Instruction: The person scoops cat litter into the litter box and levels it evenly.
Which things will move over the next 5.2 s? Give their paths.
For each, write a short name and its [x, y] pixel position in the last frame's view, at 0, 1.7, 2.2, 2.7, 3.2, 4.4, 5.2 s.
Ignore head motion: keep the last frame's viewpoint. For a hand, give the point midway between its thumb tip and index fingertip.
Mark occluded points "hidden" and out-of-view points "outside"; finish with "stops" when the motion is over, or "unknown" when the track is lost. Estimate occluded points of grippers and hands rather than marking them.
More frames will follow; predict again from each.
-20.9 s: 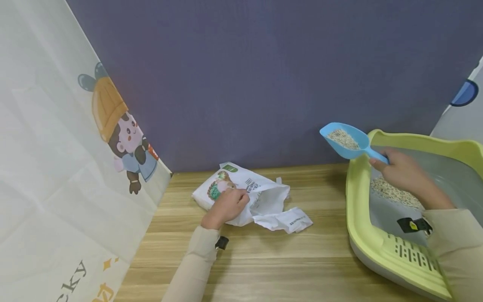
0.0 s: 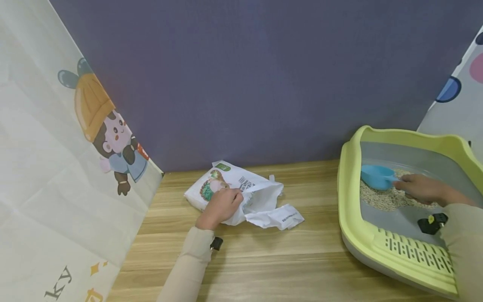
blue plastic scoop: [379, 177] hidden [298, 152] [303, 167] [308, 173] stops
left hand: [239, 200] [238, 201] [239, 201] [241, 200] [256, 197] [263, 210] [248, 223]

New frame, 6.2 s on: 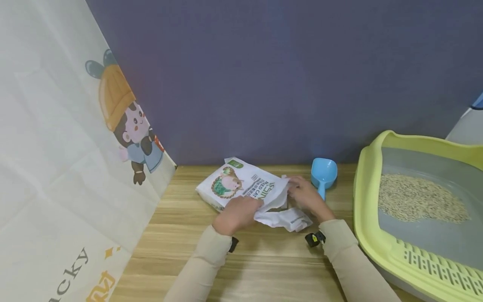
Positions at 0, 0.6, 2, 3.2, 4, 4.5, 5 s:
left hand: [259, 217] [241, 209] [223, 202] [219, 201] [219, 197] [261, 204] [259, 202]
right hand: [291, 183] [292, 186] [278, 192] [280, 190] [285, 186] stops

